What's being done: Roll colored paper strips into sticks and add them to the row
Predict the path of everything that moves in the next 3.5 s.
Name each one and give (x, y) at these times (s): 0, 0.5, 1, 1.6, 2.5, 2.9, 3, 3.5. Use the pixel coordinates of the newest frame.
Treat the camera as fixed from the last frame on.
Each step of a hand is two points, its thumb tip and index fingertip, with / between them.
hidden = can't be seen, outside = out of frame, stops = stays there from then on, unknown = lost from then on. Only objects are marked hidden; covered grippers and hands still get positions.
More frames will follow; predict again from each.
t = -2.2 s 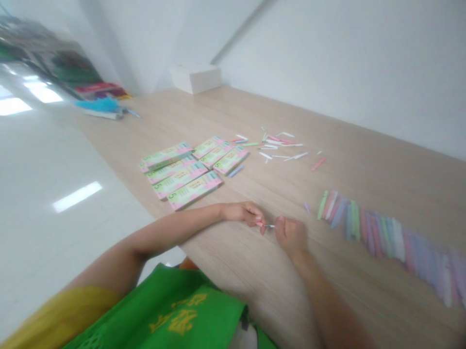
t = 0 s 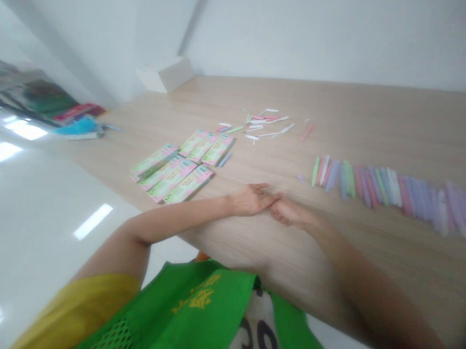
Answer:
pink pen-like stick: (275, 202) (279, 208) (277, 210) (277, 213) (277, 209) (271, 207) (274, 204) (291, 186)
left hand: (269, 202)/(283, 193) (274, 208)/(283, 171) (264, 198)/(263, 201) (268, 210)/(265, 202) (272, 198)/(269, 189) (265, 199)/(260, 202) (268, 200)/(261, 201) (275, 202)/(271, 212)
right hand: (267, 205)/(269, 209) (280, 211)/(278, 208) (279, 213)/(276, 208) (270, 214)/(269, 213) (272, 211)/(274, 208) (267, 208)/(271, 207) (268, 204)/(271, 204) (312, 205)/(291, 190)

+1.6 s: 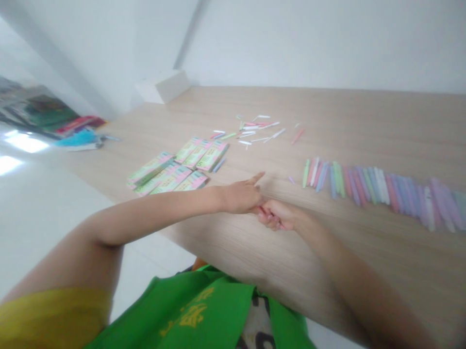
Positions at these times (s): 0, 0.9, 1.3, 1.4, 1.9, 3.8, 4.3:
pink pen-like stick: (268, 214) (268, 211) (263, 209) (265, 206) (275, 188) (333, 172) (329, 182)
left hand: (261, 211)/(258, 204) (264, 200)/(261, 191) (258, 201)/(253, 204) (260, 202)/(253, 204) (264, 203)/(262, 214) (238, 133)/(237, 136) (243, 144)/(244, 146)
right hand: (262, 216)/(261, 215) (265, 213)/(266, 209) (260, 210)/(263, 209) (260, 206)/(264, 206) (294, 203)/(276, 191) (332, 177)/(335, 177) (313, 190)/(313, 195)

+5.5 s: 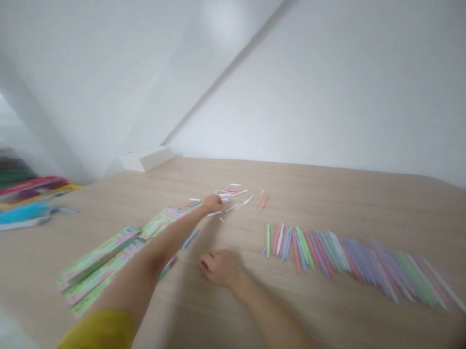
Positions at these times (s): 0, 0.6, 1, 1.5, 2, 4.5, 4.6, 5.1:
white pen-like stick: (248, 201) (253, 199) (246, 205) (239, 230) hidden hidden hidden (222, 248)
left hand: (225, 202)/(225, 203) (251, 201)/(249, 198) (244, 210)/(242, 204) (214, 245)/(217, 243) (198, 195)/(201, 195) unknown
right hand: (203, 264)/(205, 262) (220, 243)/(220, 244) (241, 225)/(245, 218) (237, 230)/(230, 235) (220, 255)/(222, 264) (226, 256)/(224, 261) (226, 256)/(224, 259) (221, 250)/(220, 244)

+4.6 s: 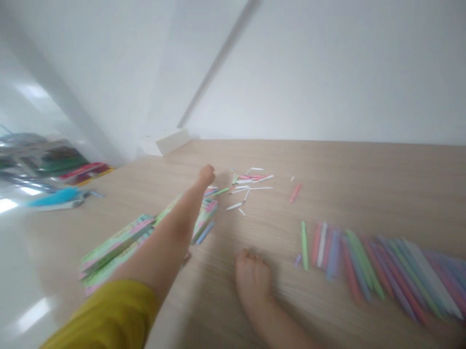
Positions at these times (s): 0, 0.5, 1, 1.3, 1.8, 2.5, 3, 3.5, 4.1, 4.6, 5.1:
white pen-like stick: hidden (243, 253) outside outside outside outside outside outside outside (315, 342) (306, 345)
short white insert piece: (242, 211) (242, 211) (242, 211) (242, 211) (242, 211) (250, 217) (279, 315) (280, 318) (286, 327) (285, 330) (275, 334)
left hand: (217, 174)/(214, 170) (218, 192)/(222, 202) (221, 346)/(225, 339) outside (228, 208)/(239, 202) (254, 224)/(257, 223) (283, 316)/(284, 319) (282, 316)/(285, 321) (292, 330)/(293, 340) (290, 323)/(285, 339) (286, 346)/(282, 330)
right hand: (248, 258)/(245, 261) (241, 255)/(240, 246) (230, 348)/(225, 338) outside outside outside (281, 302)/(286, 313) (283, 313)/(294, 315) (288, 316)/(303, 327) (288, 320)/(297, 336) (279, 323)/(289, 337)

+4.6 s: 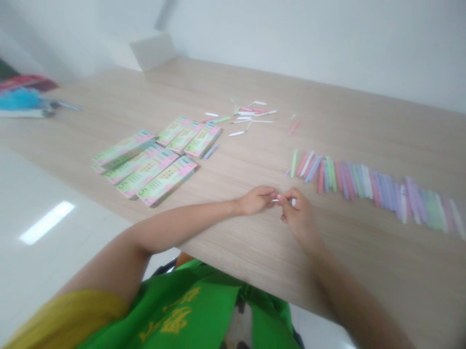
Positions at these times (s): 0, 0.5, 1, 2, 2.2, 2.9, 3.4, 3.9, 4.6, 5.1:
white pen-like stick: (293, 203) (288, 204) (292, 216) (274, 206) (271, 204) (276, 222) (272, 216) (275, 209) (285, 198) (290, 195)
short white insert piece: (275, 200) (272, 202) (269, 209) (263, 202) hidden hidden hidden hidden hidden hidden
thin white refill stick: (264, 121) (264, 121) (264, 121) (264, 121) (264, 121) (264, 121) (264, 121) (264, 121) (270, 120) (277, 139)
left hand: (280, 196)/(273, 205) (277, 203)/(274, 199) (262, 207)/(262, 202) (260, 208)/(260, 204) (260, 204)/(263, 195) (280, 211)/(287, 209) (273, 211)/(289, 194) (256, 149)/(256, 148) (275, 121)/(273, 117) (280, 140)/(280, 142)
right hand: (279, 195)/(282, 203) (274, 194)/(276, 204) (311, 193)/(293, 208) unknown

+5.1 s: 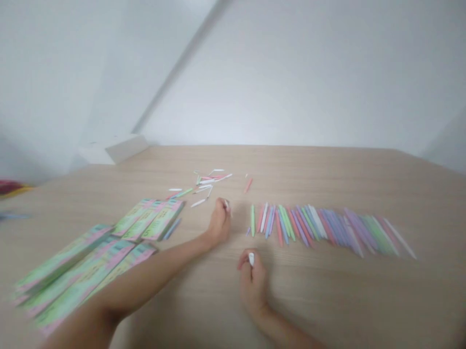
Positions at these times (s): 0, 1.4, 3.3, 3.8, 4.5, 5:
white pen-like stick: (251, 259) (231, 279) (254, 266) (252, 255) (255, 250) (252, 257)
thin white refill stick: (226, 206) (215, 267) hidden hidden hidden hidden
left hand: (229, 205)/(231, 206) (213, 271)/(217, 266) (192, 199)/(195, 196) (198, 190)/(199, 190) (208, 175)/(210, 174) unknown
right hand: (247, 261)/(241, 263) (228, 271)/(227, 280) (256, 264)/(250, 275) (256, 254)/(251, 265) (260, 248)/(254, 256) (254, 253)/(249, 260)

